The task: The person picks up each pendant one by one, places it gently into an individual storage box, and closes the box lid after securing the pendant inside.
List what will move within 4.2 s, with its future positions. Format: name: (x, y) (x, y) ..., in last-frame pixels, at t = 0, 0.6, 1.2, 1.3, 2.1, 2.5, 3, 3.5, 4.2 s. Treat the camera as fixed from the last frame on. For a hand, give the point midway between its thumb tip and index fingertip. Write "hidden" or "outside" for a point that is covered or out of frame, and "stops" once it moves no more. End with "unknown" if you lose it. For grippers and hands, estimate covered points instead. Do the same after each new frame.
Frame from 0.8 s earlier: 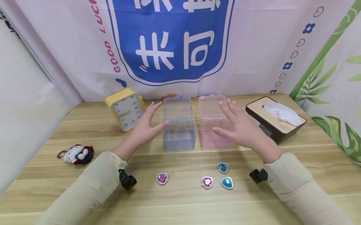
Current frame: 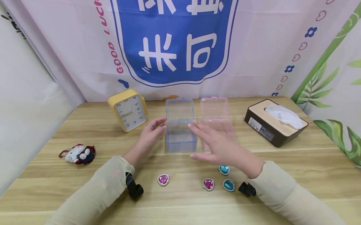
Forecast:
pink heart pendant: (164, 180) (164, 180) (164, 180) (164, 180) (163, 179) (165, 178) (168, 177) (170, 167) (173, 150)
right hand: (185, 140) (167, 160) (158, 173) (158, 173) (155, 180) (159, 179) (161, 175) (163, 164) (167, 146)

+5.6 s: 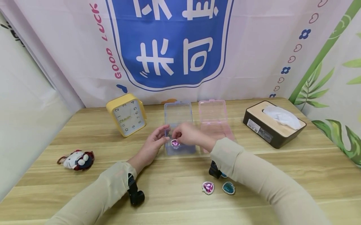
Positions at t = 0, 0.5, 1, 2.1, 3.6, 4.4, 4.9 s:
pink heart pendant: (208, 187) (208, 187) (208, 187) (208, 187) (208, 187) (201, 178) (196, 163)
right hand: (170, 141) (169, 141) (169, 136) (185, 143) (199, 187) (195, 177) (189, 159)

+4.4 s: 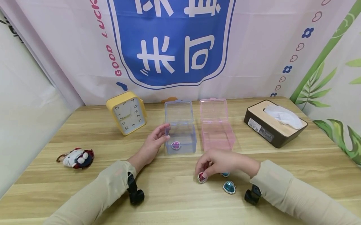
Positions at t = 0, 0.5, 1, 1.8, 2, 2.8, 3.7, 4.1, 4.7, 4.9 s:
pink heart pendant: (202, 178) (197, 162) (191, 146) (184, 139) (183, 142) (183, 147) stops
left hand: (164, 130) (164, 130) (164, 130) (165, 130) (165, 130) (164, 128) (190, 123) (207, 129) (207, 131) (207, 132)
right hand: (195, 176) (189, 158) (185, 141) (176, 137) (175, 138) (173, 135) (207, 141) (215, 151) (216, 165) (215, 168)

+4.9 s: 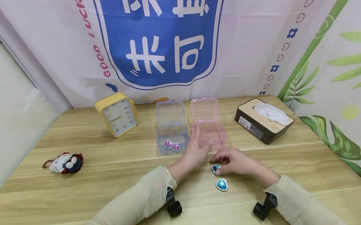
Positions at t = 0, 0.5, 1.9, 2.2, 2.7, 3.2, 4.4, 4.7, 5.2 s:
blue heart pendant: (216, 169) (218, 167) (209, 134) (206, 132) (202, 135) stops
right hand: (208, 167) (211, 168) (204, 131) (201, 129) (199, 133) (198, 133) (209, 144) (208, 157) (210, 172)

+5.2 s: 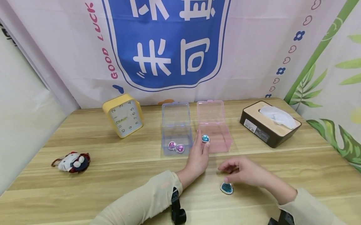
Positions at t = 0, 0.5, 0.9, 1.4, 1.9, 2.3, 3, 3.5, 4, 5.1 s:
blue heart pendant: (227, 187) (226, 186) (225, 178) (225, 168) (224, 156) (223, 147) (217, 138) (211, 135) (209, 141) (211, 145)
right hand: (215, 175) (216, 183) (217, 179) (217, 166) (218, 153) (217, 145) (212, 135) (207, 132) (207, 139) (218, 116)

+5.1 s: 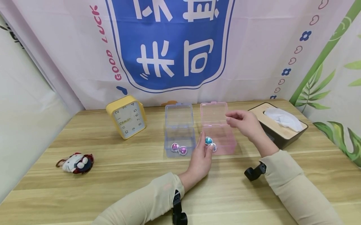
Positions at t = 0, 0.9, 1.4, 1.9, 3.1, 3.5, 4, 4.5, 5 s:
pink translucent storage box with hinged lid: (217, 129) (217, 129) (217, 128) (218, 131) (220, 138) stops
left hand: (203, 137) (203, 138) (203, 137) (203, 138) (206, 135) (205, 136) (207, 136) (201, 133) (163, 136)
right hand: (221, 117) (221, 110) (221, 102) (226, 108) (228, 134) (228, 138) (229, 137) (222, 121) (196, 115)

